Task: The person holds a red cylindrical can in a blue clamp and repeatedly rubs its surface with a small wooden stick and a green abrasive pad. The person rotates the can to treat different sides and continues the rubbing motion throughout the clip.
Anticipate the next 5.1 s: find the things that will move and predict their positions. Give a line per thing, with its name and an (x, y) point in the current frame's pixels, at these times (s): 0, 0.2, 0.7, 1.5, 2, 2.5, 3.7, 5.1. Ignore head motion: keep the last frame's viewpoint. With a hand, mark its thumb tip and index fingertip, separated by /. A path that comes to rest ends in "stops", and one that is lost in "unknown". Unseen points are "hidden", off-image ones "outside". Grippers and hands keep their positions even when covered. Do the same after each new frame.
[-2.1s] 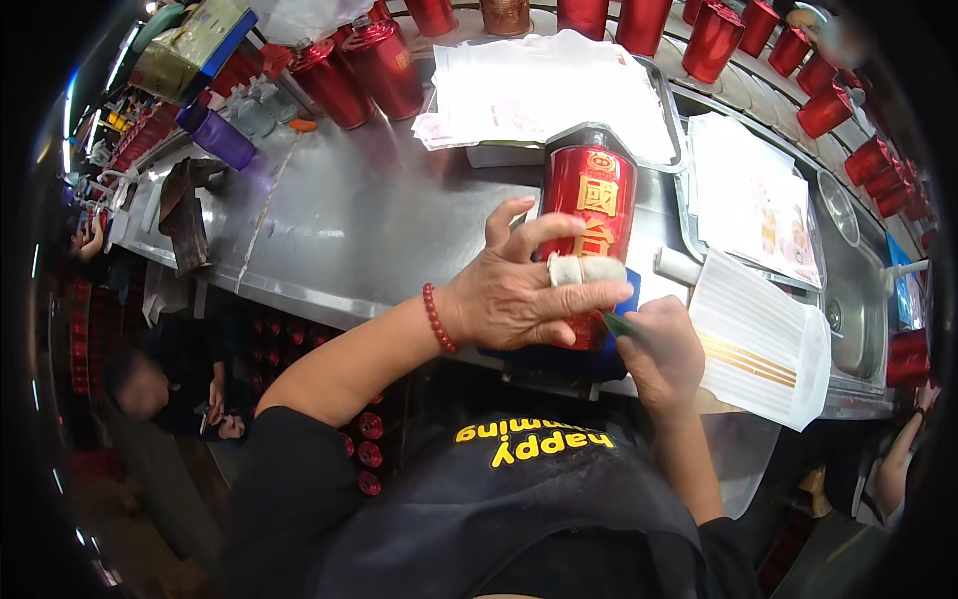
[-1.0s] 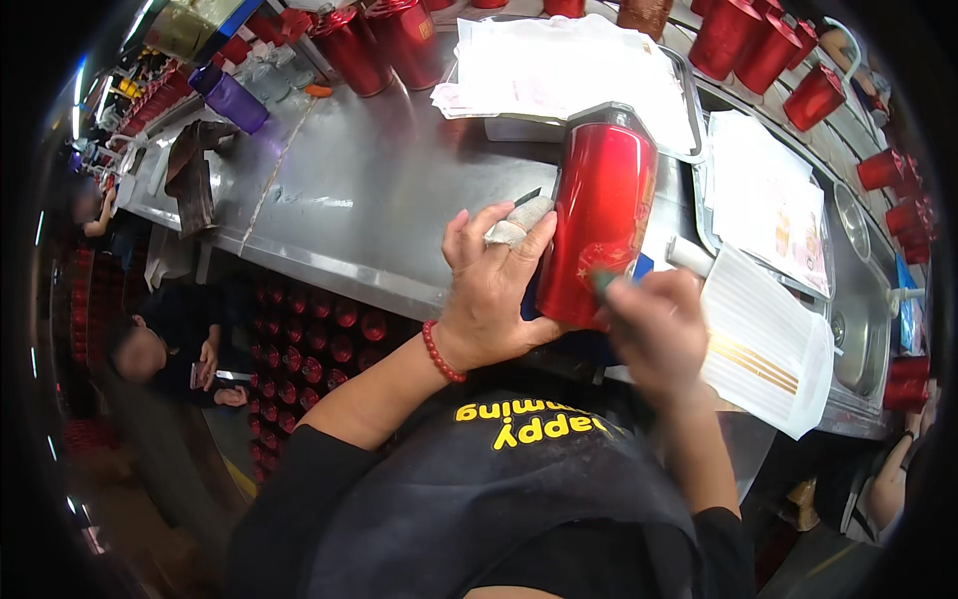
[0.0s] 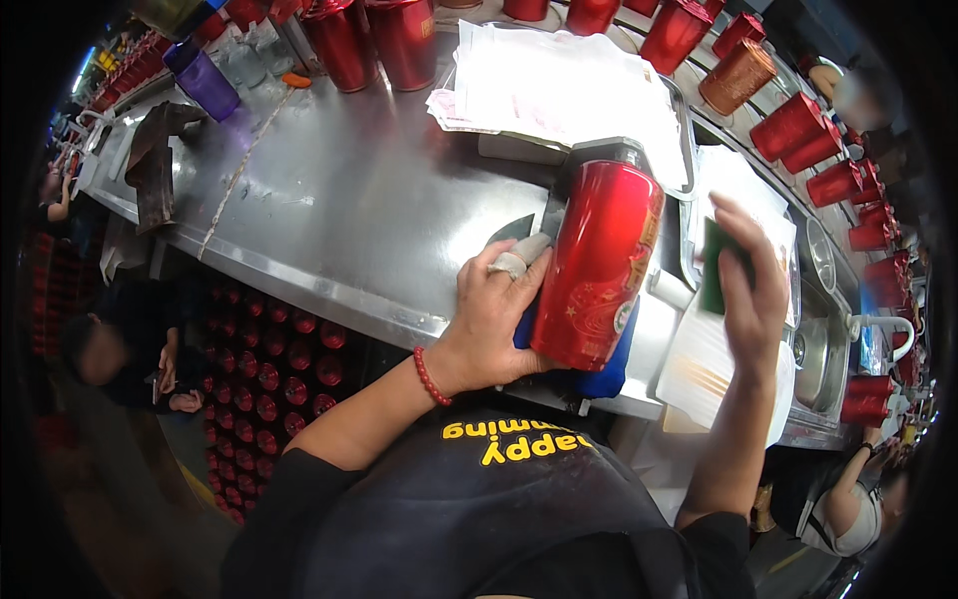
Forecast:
red bottle with gold characters: (596, 261) (596, 270) (581, 272) (578, 251) (603, 265) stops
left hand: (565, 362)/(549, 253) (559, 361)/(551, 260) (547, 358)/(543, 256) (551, 350)/(532, 251) (645, 397)/(653, 376) (664, 357)/(638, 338) (658, 361)/(647, 348) (599, 393)/(601, 359)
right hand: (718, 249)/(699, 228) (734, 183)/(715, 168) (731, 346)/(730, 317) (693, 400)/(696, 386) (693, 394)/(696, 379) (694, 393)/(695, 375) (683, 374)/(688, 371) (632, 389)/(639, 387)

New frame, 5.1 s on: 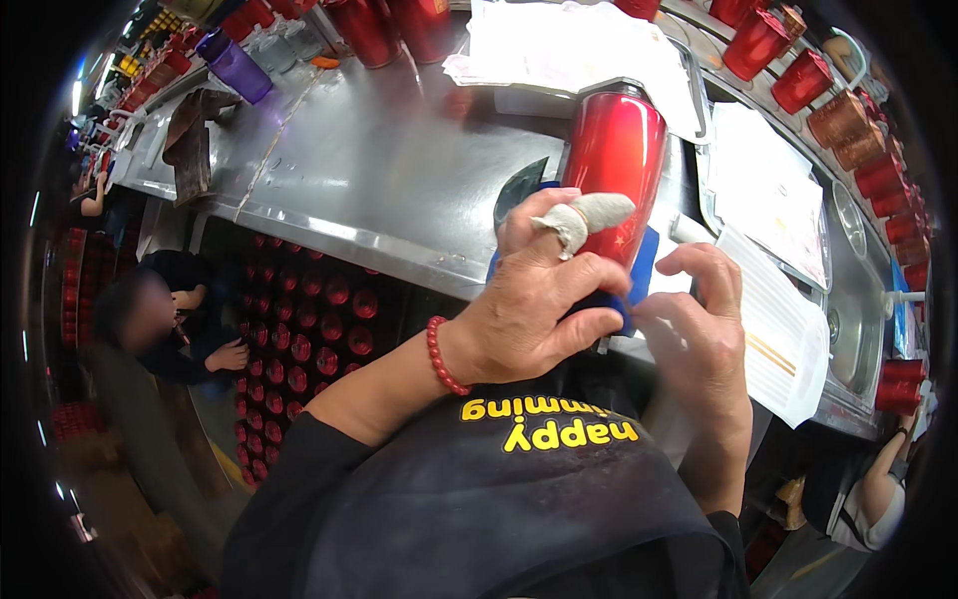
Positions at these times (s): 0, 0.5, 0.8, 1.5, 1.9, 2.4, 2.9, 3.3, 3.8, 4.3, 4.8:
left hand: (608, 311)/(608, 275) (566, 266)/(565, 253) (570, 280)/(562, 270) (559, 262)/(539, 247) (572, 265)/(543, 228) (571, 288)/(549, 207) (575, 286)/(549, 199) (564, 275)/(546, 199) (581, 270)/(545, 197) (571, 281)/(548, 212) (546, 297)/(571, 296)
right hand: (647, 317)/(652, 309) (613, 296)/(622, 292) (606, 295)/(618, 292) (612, 284)/(634, 290) (614, 284)/(635, 293) (612, 295)/(627, 296) (622, 293)/(637, 299) (623, 291)/(639, 296) (619, 291)/(633, 296) (614, 285)/(630, 295) (607, 286)/(630, 293)

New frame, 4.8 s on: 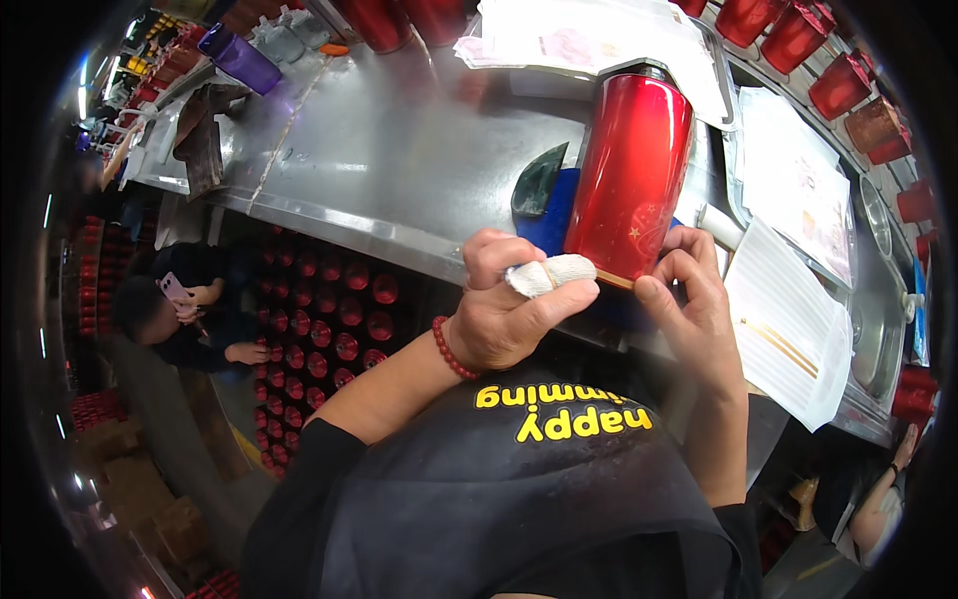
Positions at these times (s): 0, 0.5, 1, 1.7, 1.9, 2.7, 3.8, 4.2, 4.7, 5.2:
thin gold strip: (615, 280) (624, 284) (629, 285) (625, 283) (639, 288) (639, 285) (620, 267) (645, 263) (654, 271) (643, 266)
left hand: (569, 294)/(595, 295) (576, 303)/(592, 314) (587, 295)/(603, 299) (576, 294)/(597, 292) (590, 296)/(609, 296) (581, 299)/(600, 308) (538, 257)/(540, 231) (580, 276)/(599, 270) (610, 295)/(618, 290) (620, 301)/(630, 298)
right hand: (633, 283)/(657, 291) (639, 290)/(657, 289) (637, 290)/(656, 291) (647, 294)/(667, 297) (649, 293)/(668, 296) (648, 296)/(670, 298) (701, 276)/(709, 237) (693, 274)/(701, 231) (692, 271)/(692, 229) (706, 272)/(701, 234)

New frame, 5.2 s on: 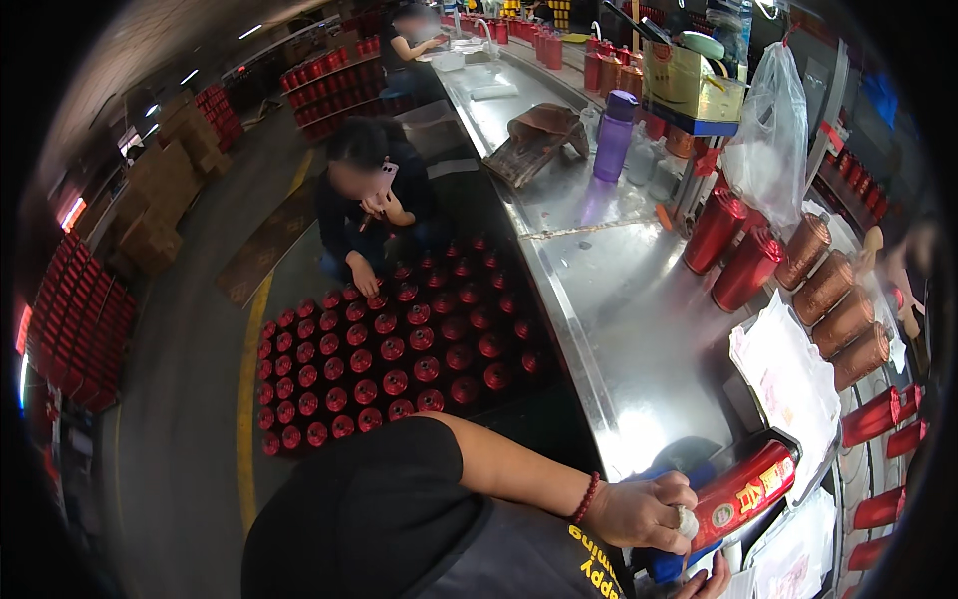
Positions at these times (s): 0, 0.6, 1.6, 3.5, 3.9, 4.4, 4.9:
left hand: (667, 551)/(680, 555) (675, 531)/(723, 478) (650, 526)/(665, 538) (643, 527)/(650, 543) (642, 528)/(651, 545) (640, 527)/(649, 543) (637, 523)/(643, 538)
right hand: (703, 573)/(721, 552) (672, 568)/(701, 548) (661, 568)/(675, 568) (675, 566)/(676, 573) stops

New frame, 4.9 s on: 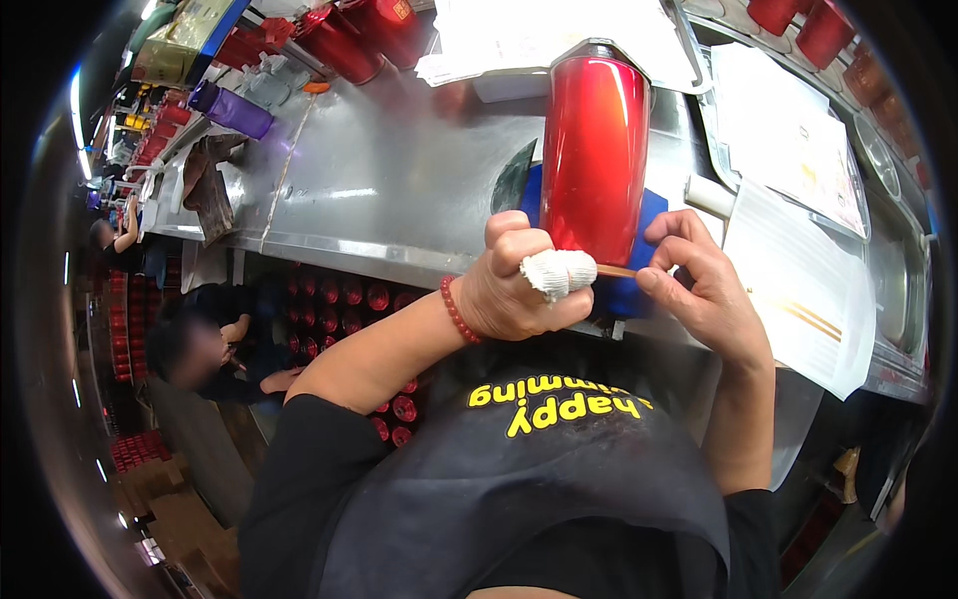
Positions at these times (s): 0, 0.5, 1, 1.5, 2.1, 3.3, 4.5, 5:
thin gold strip: (615, 271) (617, 270) (627, 273) (611, 271) (589, 268) (591, 269) (598, 272) (586, 267)
left hand: (557, 292)/(575, 299) (562, 291)/(583, 298) (574, 289)/(595, 294) (593, 297)/(618, 291) (591, 267)/(559, 179) (581, 259)/(538, 159) (590, 264)/(542, 138) (546, 250)/(522, 169)
right hand: (642, 280)/(660, 284) (639, 279)/(660, 283) (639, 278)/(662, 281) (637, 278)/(658, 279) (635, 280)/(656, 280) (631, 308)/(609, 271) stops

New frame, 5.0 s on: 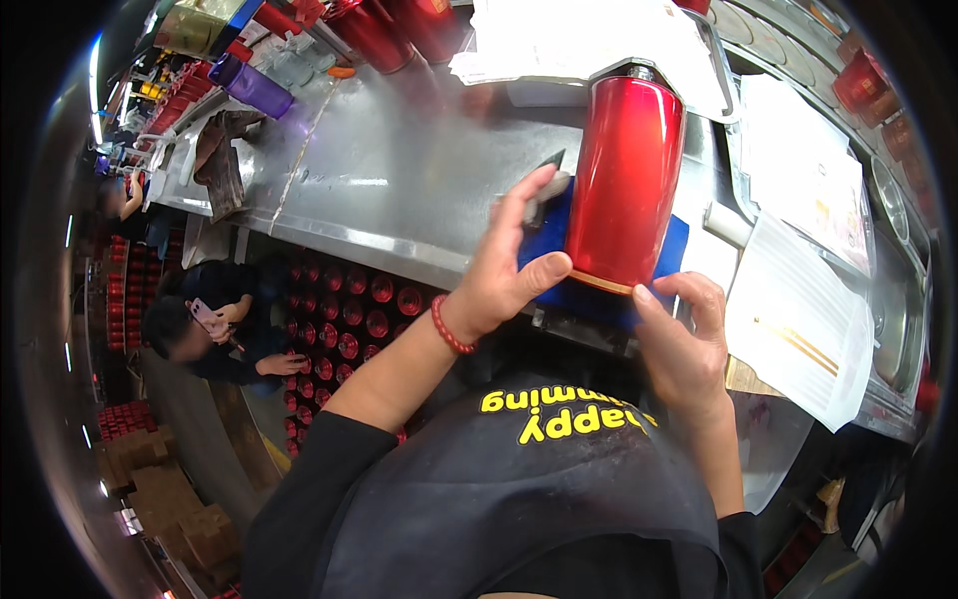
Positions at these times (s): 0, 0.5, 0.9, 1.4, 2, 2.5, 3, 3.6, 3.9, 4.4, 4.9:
green pad: hidden hidden hidden (708, 318) (622, 307) (634, 307) (676, 268) (681, 270) (680, 273) (699, 276) (659, 287)
thin gold strip: (603, 283) (605, 285) (603, 283) (599, 281) (595, 279) (605, 282) (607, 286) (601, 287) (603, 285) (625, 295) (600, 282)
left hand: (568, 264)/(549, 181) (569, 274)/(559, 237) (590, 319)/(620, 318) (589, 311)/(630, 312) (579, 272)/(581, 201) (607, 284)/(602, 193) (591, 273)/(608, 177) (601, 197)/(636, 145) (624, 158)/(658, 116) (619, 311)/(647, 260) (614, 293)/(602, 188)
right hand: (647, 327)/(633, 292) (648, 326)/(631, 290) (645, 327)/(634, 289) (702, 309)/(719, 273) (631, 319)/(632, 314) (636, 322)/(636, 313) (673, 242)/(678, 240) (671, 245)/(679, 248) (670, 245)/(679, 250) (697, 247)/(699, 246) (665, 259)/(673, 251)

